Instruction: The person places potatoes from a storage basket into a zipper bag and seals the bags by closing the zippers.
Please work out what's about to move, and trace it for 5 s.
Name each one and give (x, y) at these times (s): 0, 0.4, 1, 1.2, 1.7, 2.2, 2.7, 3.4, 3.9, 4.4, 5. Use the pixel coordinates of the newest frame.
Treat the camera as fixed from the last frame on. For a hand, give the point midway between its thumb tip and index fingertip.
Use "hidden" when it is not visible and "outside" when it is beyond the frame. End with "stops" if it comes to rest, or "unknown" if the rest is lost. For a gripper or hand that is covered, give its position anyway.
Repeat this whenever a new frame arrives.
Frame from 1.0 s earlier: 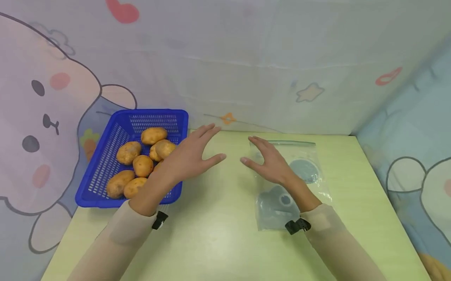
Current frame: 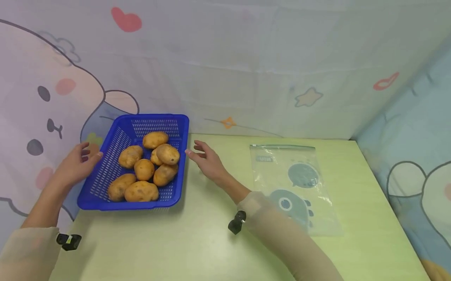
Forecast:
blue plastic basket: (138, 162) (138, 162) (149, 167) (150, 167) (174, 168) stops
clear printed zipper bag: (292, 189) (292, 189) (292, 189) (292, 189) (292, 189) (292, 189) (292, 189) (292, 189) (276, 182) (276, 180) (270, 179)
left hand: (99, 147) (103, 159) (117, 164) (117, 165) (140, 164) (141, 165) (143, 153) stops
right hand: (191, 146) (182, 157) (191, 163) (191, 163) (212, 165) (213, 165) (239, 153) (262, 141) (264, 144) (266, 143) (251, 152)

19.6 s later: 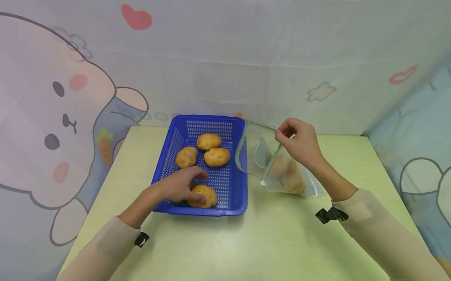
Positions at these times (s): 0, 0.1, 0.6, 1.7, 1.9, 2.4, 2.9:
large oval potato: (202, 196) (202, 196) (218, 172) (260, 163) stops
left hand: (207, 185) (206, 189) (218, 169) (223, 160) (201, 166) (192, 181) unknown

